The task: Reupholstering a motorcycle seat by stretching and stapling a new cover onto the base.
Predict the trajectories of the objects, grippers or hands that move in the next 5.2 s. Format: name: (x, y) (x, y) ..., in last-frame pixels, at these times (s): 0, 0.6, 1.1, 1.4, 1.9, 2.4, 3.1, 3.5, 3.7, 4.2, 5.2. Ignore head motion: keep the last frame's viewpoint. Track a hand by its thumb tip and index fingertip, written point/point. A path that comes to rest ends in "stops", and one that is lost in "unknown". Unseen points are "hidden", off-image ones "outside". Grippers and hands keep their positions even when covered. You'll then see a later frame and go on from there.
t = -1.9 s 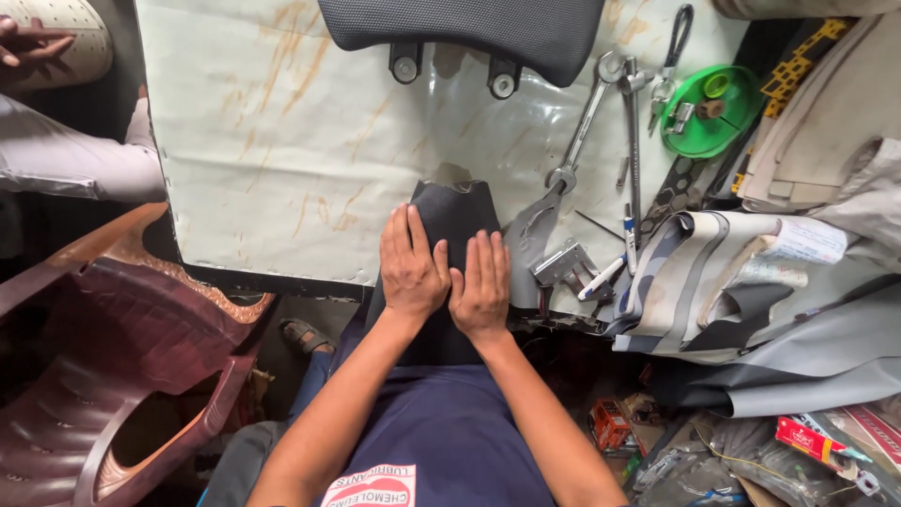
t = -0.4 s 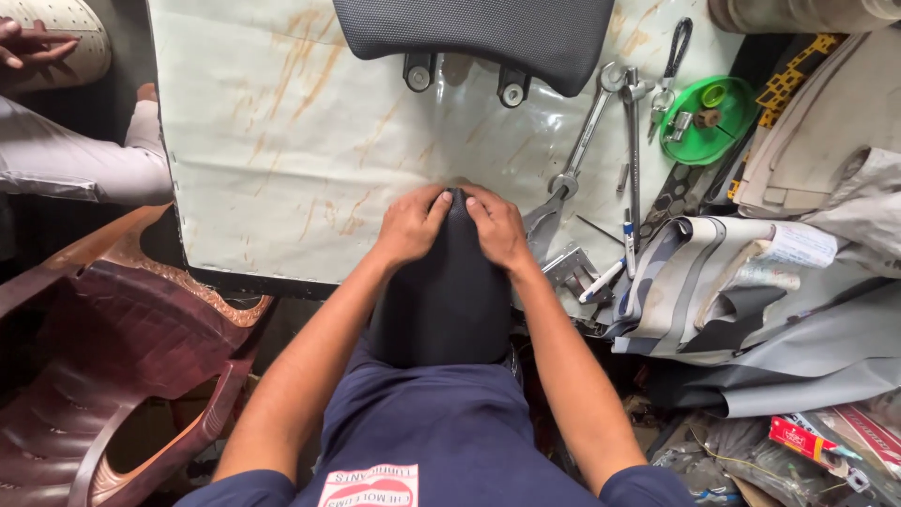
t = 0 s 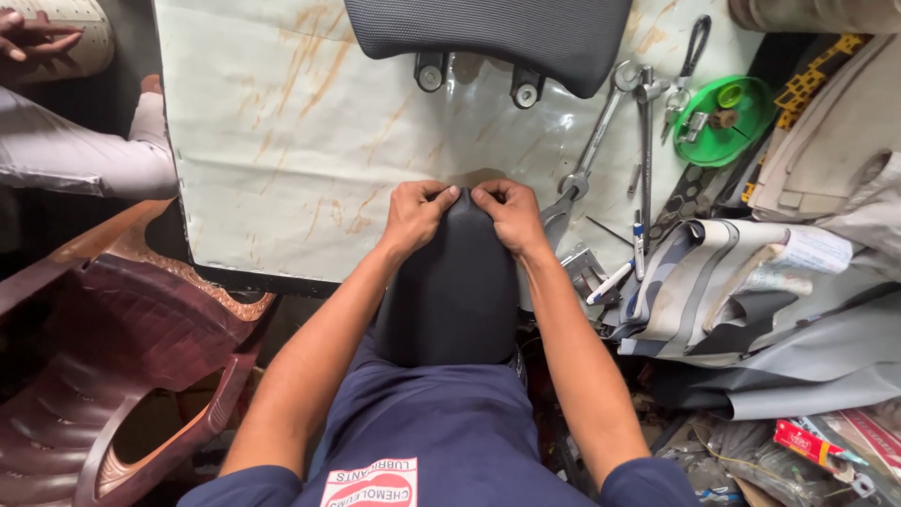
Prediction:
motorcycle seat with black cover and pink cloth underneath: (450, 282) (450, 287) (450, 301) (449, 294) (448, 287) (452, 300) (459, 324) (452, 442) (429, 307) (443, 243) (440, 398)
left hand: (456, 190)/(451, 193) (466, 216)/(456, 188) (471, 262)/(458, 208) (461, 247)/(459, 209) (478, 253)/(457, 203) (490, 257)/(458, 204) (474, 302)/(462, 254) (502, 448)/(452, 455) (468, 363)/(457, 382) (481, 336)/(478, 343) (441, 363)/(418, 337)
right hand: (473, 195)/(472, 195) (475, 192)/(476, 198) (468, 237)/(478, 212) (466, 230)/(473, 206) (464, 204)/(469, 208) (461, 206)/(468, 205) (458, 253)/(480, 246) (473, 492)/(478, 468) (493, 368)/(481, 363) (552, 304)/(602, 282) (445, 387)/(446, 359)

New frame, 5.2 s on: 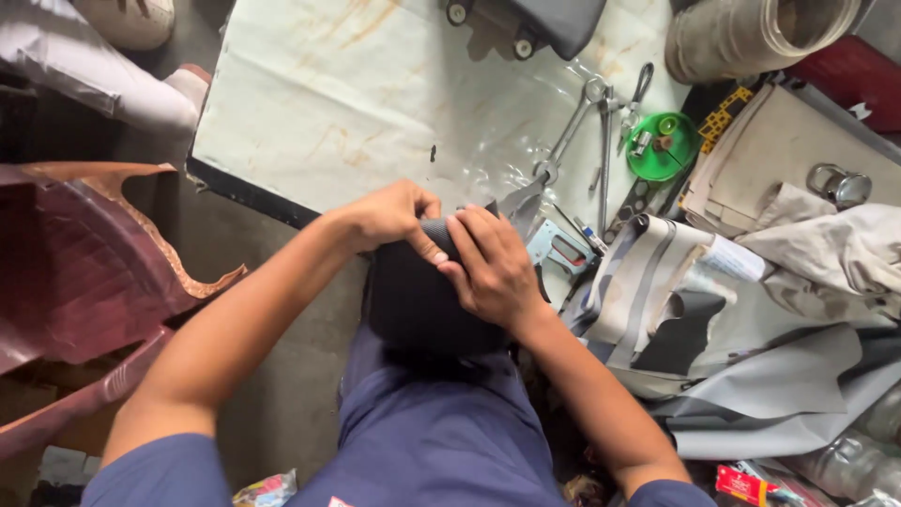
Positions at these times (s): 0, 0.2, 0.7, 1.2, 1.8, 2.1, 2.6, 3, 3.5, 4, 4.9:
motorcycle seat with black cover and pink cloth underneath: (434, 284) (411, 267) (409, 254) (420, 248) (421, 266) (419, 278) (425, 117) (430, 140) (441, 149) (433, 155) (457, 172)
metal staple gun with red handle: (560, 249) (560, 249) (560, 249) (560, 249) (560, 249) (560, 249) (574, 241) (585, 234) (499, 286) (486, 278) (488, 281)
left hand: (439, 257)/(422, 227) (431, 222)/(422, 208) (438, 208)/(426, 185) (465, 244)/(431, 165) (451, 228)/(426, 189) (432, 235)/(429, 211) (436, 241)/(420, 246) (473, 257)/(465, 265) (465, 256)/(461, 252) (454, 256)/(462, 243) (464, 251)/(410, 220)
right hand: (445, 262)/(455, 219) (433, 226)/(443, 193) (432, 197)/(442, 175) (435, 194)/(441, 171) (436, 186)/(442, 192) (430, 214)/(441, 201) (475, 253)/(499, 204) (557, 273)/(597, 233) (503, 321)/(501, 304) (492, 295)/(493, 281) (487, 287)/(488, 280)

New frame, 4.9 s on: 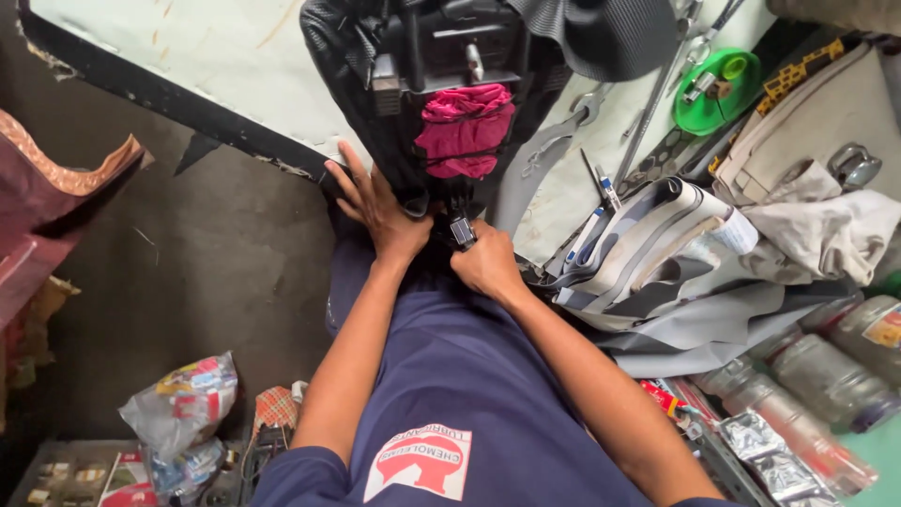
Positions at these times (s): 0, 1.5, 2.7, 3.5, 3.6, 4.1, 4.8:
motorcycle seat with black cover and pink cloth underneath: (450, 99) (434, 107) (434, 93) (442, 82) (457, 78) (521, 300) (437, 227)
metal staple gun with red handle: (462, 230) (454, 219) (460, 211) (557, 240) (600, 212) (628, 179) (628, 179)
left hand: (442, 198)/(384, 151) (428, 190)/(384, 150) (413, 205)/(394, 157) (432, 195)/(393, 155) (446, 196)/(410, 160) (432, 323)/(433, 328) (458, 203)/(492, 156)
right hand: (463, 247)/(464, 235) (439, 237)/(447, 241) (442, 242)/(445, 242) (534, 257)/(551, 246) (563, 234)/(603, 221) (539, 362)/(599, 291) (463, 201)/(490, 183)

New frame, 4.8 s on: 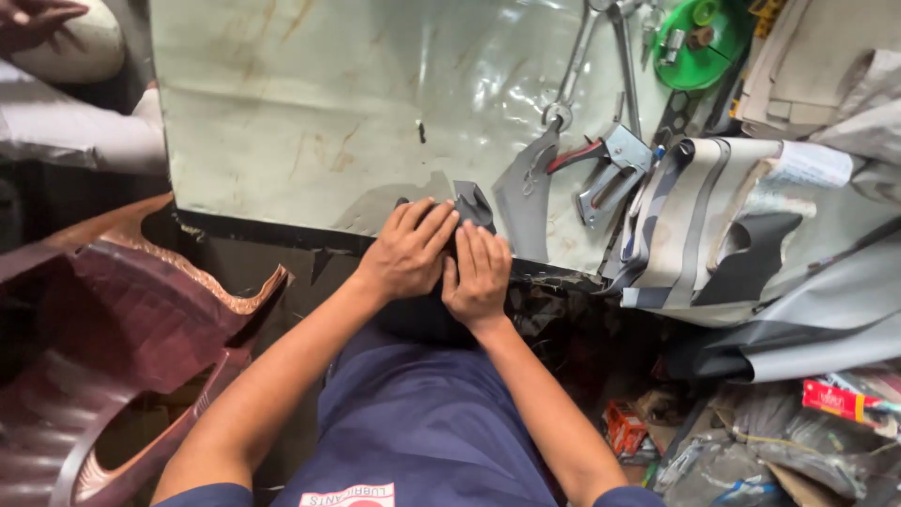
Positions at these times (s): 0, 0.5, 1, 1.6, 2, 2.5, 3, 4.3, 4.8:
motorcycle seat with black cover and pink cloth underneath: (429, 282) (439, 267) (437, 265) (438, 259) (432, 269) (437, 282) (383, 351) (370, 147) (385, 151)
metal staple gun with red handle: (610, 172) (610, 172) (610, 172) (610, 172) (610, 172) (610, 172) (610, 172) (633, 149) (517, 250)
left hand: (443, 254)/(449, 207) (445, 246)/(453, 190) (444, 232)/(439, 202) (461, 247)/(444, 179) (447, 226)/(443, 190) (448, 242)/(434, 200) (429, 409)/(430, 378) (470, 240)/(459, 235) (475, 244)/(467, 235)
right hand: (448, 251)/(466, 227) (450, 212)/(468, 187) (442, 206)/(454, 202) (441, 203)/(456, 195) (443, 202)/(454, 189) (450, 190)/(458, 205) (456, 346)/(457, 340) (588, 160)/(672, 151) (543, 278)/(528, 247)

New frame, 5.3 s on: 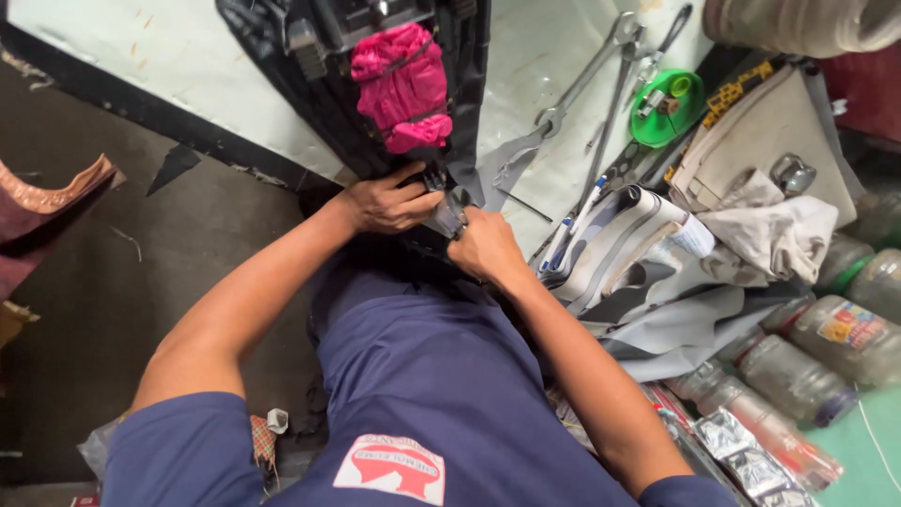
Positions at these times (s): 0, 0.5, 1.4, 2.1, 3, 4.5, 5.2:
motorcycle seat with black cover and pink cloth underneath: (387, 77) (387, 81) (394, 87) (386, 88) (433, 288) (389, 89) (394, 86)
metal staple gun with red handle: (449, 214) (446, 207) (540, 175) (540, 175) (540, 175) (537, 172) (446, 238)
left hand: (424, 212)/(430, 202) (408, 189)/(432, 154) (410, 200)/(427, 144) (414, 183)/(427, 140) (444, 336)/(443, 294) (432, 220)/(431, 220) (412, 218)/(423, 207)
right hand: (460, 238)/(464, 223) (450, 228)/(459, 213) (464, 192)/(485, 170) (480, 214)/(493, 199) (440, 317)/(456, 278) (523, 206)/(555, 184) (453, 269)/(450, 239)

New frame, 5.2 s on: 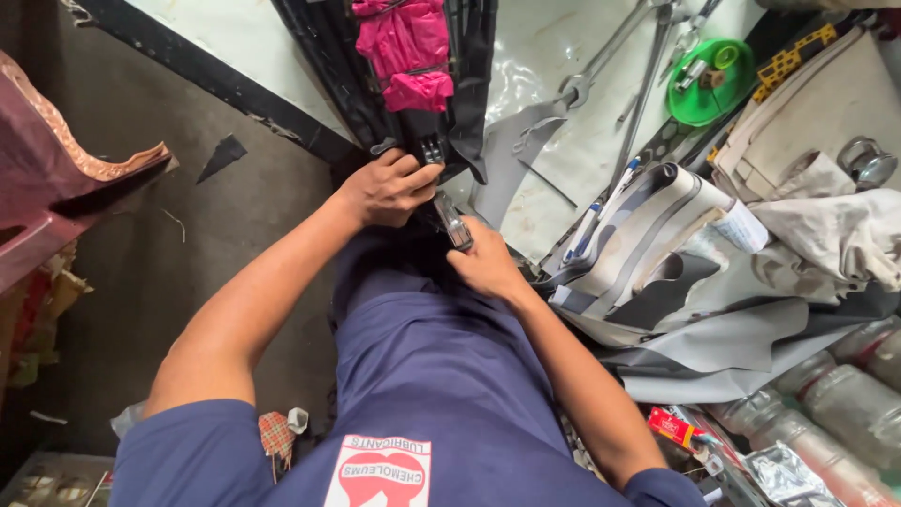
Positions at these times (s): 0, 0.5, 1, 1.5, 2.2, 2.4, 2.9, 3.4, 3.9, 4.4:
motorcycle seat with black cover and pink cloth underneath: (401, 59) (405, 61) (401, 57) (401, 48) (405, 29) (414, 34) (408, 42) (441, 176) (403, 95) outside
metal staple gun with red handle: (452, 223) (452, 210) (456, 204) (456, 196) (465, 181) (476, 195) (588, 165) stops
left hand: (416, 199)/(427, 187) (409, 195)/(430, 178) (420, 154)/(448, 72) (418, 146)/(448, 75) (423, 155)/(442, 82) (424, 162)/(439, 122) (443, 206)/(461, 118) (427, 254)/(463, 209) (406, 182)/(404, 165) (413, 167)/(429, 162)
right hand: (456, 255)/(456, 225) (445, 235)/(452, 218) (446, 229)/(452, 230) (449, 218)/(461, 220) (454, 202)/(466, 207) (467, 220)/(480, 214) (504, 213)/(533, 195) (437, 253)/(471, 211) (395, 213)/(435, 167) (435, 181)/(453, 160)

